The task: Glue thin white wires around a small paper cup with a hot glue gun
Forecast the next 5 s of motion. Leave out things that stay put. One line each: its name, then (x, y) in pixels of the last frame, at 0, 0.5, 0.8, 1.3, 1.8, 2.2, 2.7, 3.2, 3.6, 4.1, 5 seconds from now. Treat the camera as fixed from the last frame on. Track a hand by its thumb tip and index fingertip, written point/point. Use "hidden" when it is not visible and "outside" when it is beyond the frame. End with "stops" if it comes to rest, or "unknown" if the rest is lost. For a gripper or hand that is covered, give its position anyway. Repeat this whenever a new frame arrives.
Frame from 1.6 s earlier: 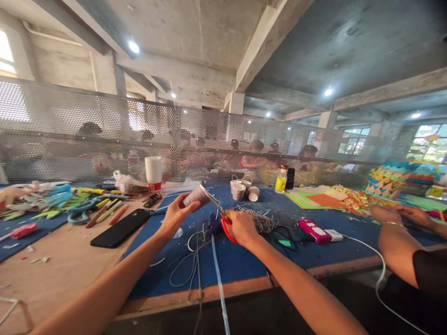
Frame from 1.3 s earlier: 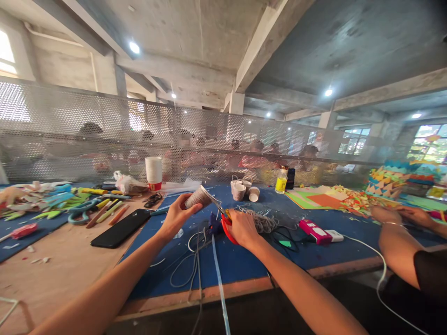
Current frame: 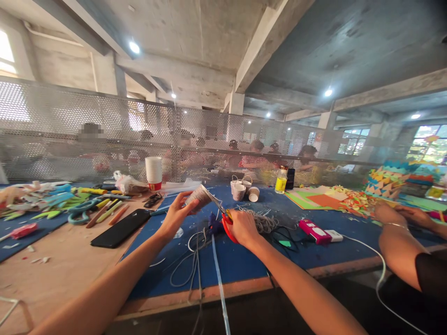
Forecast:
left hand: (199, 201)/(197, 193) (200, 202)/(197, 193) (200, 203)/(197, 193) (202, 205)/(198, 194) (202, 205)/(197, 192) (203, 207)/(199, 194) stops

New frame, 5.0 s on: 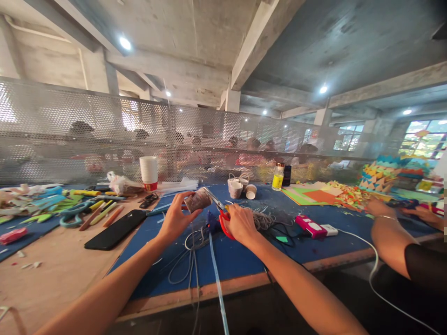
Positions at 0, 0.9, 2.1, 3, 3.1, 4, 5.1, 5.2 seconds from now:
small paper cup: (198, 200) (195, 200) (196, 199) (187, 199) (186, 198) (186, 198) (196, 200) (196, 200)
red and yellow handled scissors: (223, 214) (223, 214) (226, 210) (251, 216) (254, 218) (263, 223) (266, 218) (266, 218)
left hand: (201, 209)/(195, 194) (198, 207)/(193, 192) (199, 208)/(192, 193) (182, 197)/(191, 199) (182, 196)/(191, 199) (179, 194)/(191, 197) (188, 197)/(198, 196) (188, 198)/(198, 196)
right hand: (221, 216)/(229, 214) (222, 215)/(228, 212) (225, 210)/(228, 211) (248, 213)/(257, 212) (253, 215)/(261, 215) (262, 215)/(264, 212) (194, 206)/(200, 197) (195, 206)/(200, 196)

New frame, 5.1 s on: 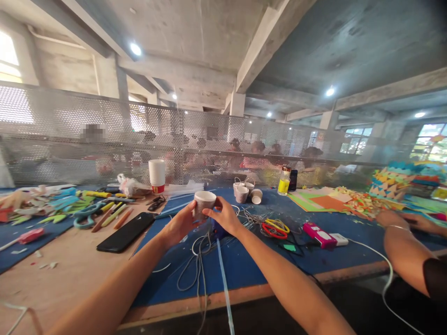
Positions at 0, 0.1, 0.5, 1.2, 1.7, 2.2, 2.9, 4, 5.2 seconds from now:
small paper cup: (204, 205) (204, 204) (203, 205) (201, 205) (193, 203) (195, 201) (206, 210) (205, 212) (200, 208)
left hand: (196, 202)/(206, 201) (196, 202)/(206, 200) (195, 204)/(205, 200) (196, 203)/(203, 200) (188, 198)/(198, 197) (189, 198)/(201, 198) (199, 203)/(212, 206) (202, 207)/(213, 208) (195, 201)/(207, 204)
right hand: (202, 210)/(208, 201) (203, 211)/(208, 200) (209, 199)/(206, 199) (236, 177)/(232, 181) (226, 222)/(223, 223) (220, 217)/(217, 216) (213, 214)/(216, 215) (217, 210)/(216, 212) (230, 225)/(228, 222)

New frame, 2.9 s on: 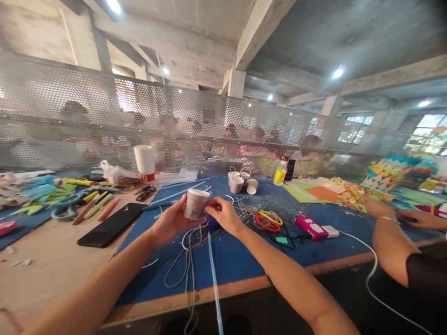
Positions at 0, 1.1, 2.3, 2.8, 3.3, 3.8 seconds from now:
small paper cup: (196, 204) (196, 206) (190, 202) (184, 200) (182, 198) (186, 201)
blue hot glue gun: (212, 224) (212, 224) (211, 221) (211, 214) (220, 193) (216, 203)
left hand: (189, 197)/(204, 200) (193, 201)/(204, 202) (184, 195)/(199, 197) (178, 194)/(193, 194) (175, 192)/(191, 192) (181, 195)/(194, 196)
right hand: (204, 208)/(208, 209) (207, 205)/(208, 207) (223, 218)/(220, 215) (220, 221)/(216, 210) (217, 202)/(217, 199) (208, 211)/(209, 211)

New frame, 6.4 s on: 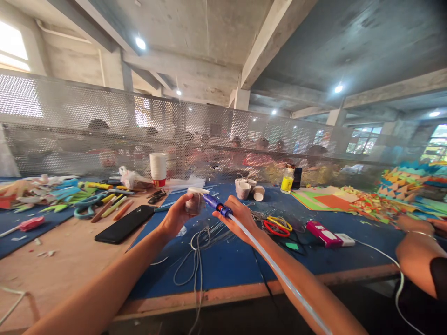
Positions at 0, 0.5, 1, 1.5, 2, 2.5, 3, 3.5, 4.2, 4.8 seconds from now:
small paper cup: (195, 202) (194, 201) (193, 201) (192, 199) (195, 202) (194, 202) (187, 196) (193, 199) (199, 203) (203, 205)
blue hot glue gun: (218, 205) (219, 204) (219, 204) (221, 204) (218, 204) (218, 205) (220, 205) (226, 213) (223, 220) (223, 220)
left hand: (193, 194)/(202, 196) (192, 194)/(202, 196) (190, 193)/(200, 194) (186, 192)/(199, 193) (190, 193)/(202, 196) (190, 193)/(202, 196) (181, 190)/(195, 189) (187, 193)/(197, 192) (194, 197)/(204, 197) (200, 199)/(210, 200)
right hand: (215, 213)/(223, 215) (215, 212)/(224, 214) (215, 212)/(224, 213) (217, 210)/(226, 213) (216, 212)/(224, 213) (216, 212)/(224, 214) (221, 211)/(223, 206) (231, 220)/(233, 212) (203, 210)/(210, 206) (211, 209)/(214, 204)

